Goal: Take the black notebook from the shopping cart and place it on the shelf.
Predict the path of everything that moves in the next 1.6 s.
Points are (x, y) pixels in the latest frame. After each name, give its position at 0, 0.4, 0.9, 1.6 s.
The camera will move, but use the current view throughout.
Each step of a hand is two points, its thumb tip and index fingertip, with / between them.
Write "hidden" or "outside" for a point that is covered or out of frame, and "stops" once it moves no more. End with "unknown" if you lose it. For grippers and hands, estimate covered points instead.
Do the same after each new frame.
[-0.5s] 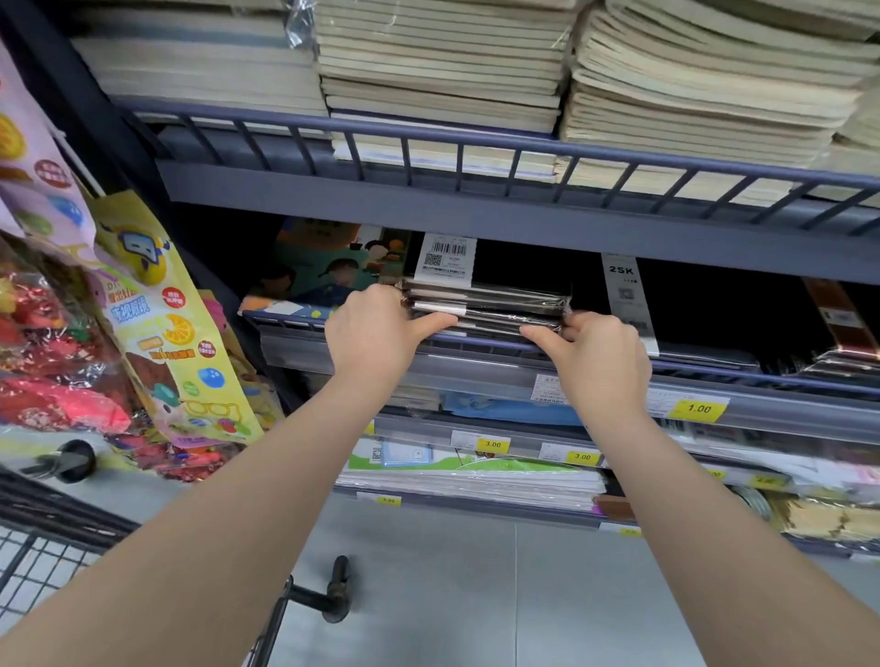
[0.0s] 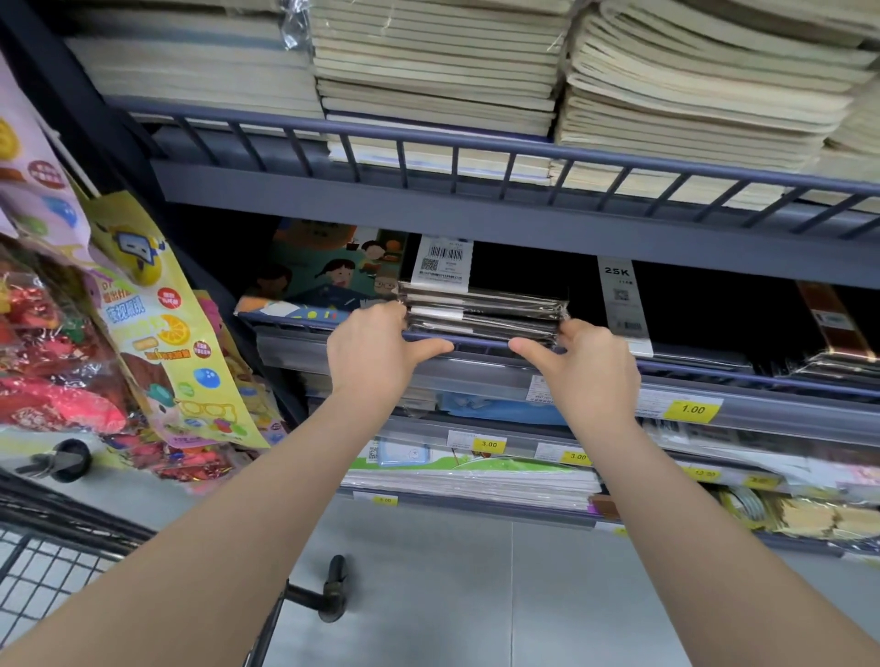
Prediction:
left hand: (454, 332)/(399, 340) (451, 342)/(394, 335) (452, 321)/(385, 326) (449, 307)/(388, 333)
right hand: (510, 330)/(552, 341) (511, 337)/(557, 327) (517, 330)/(560, 342) (525, 316)/(575, 351)

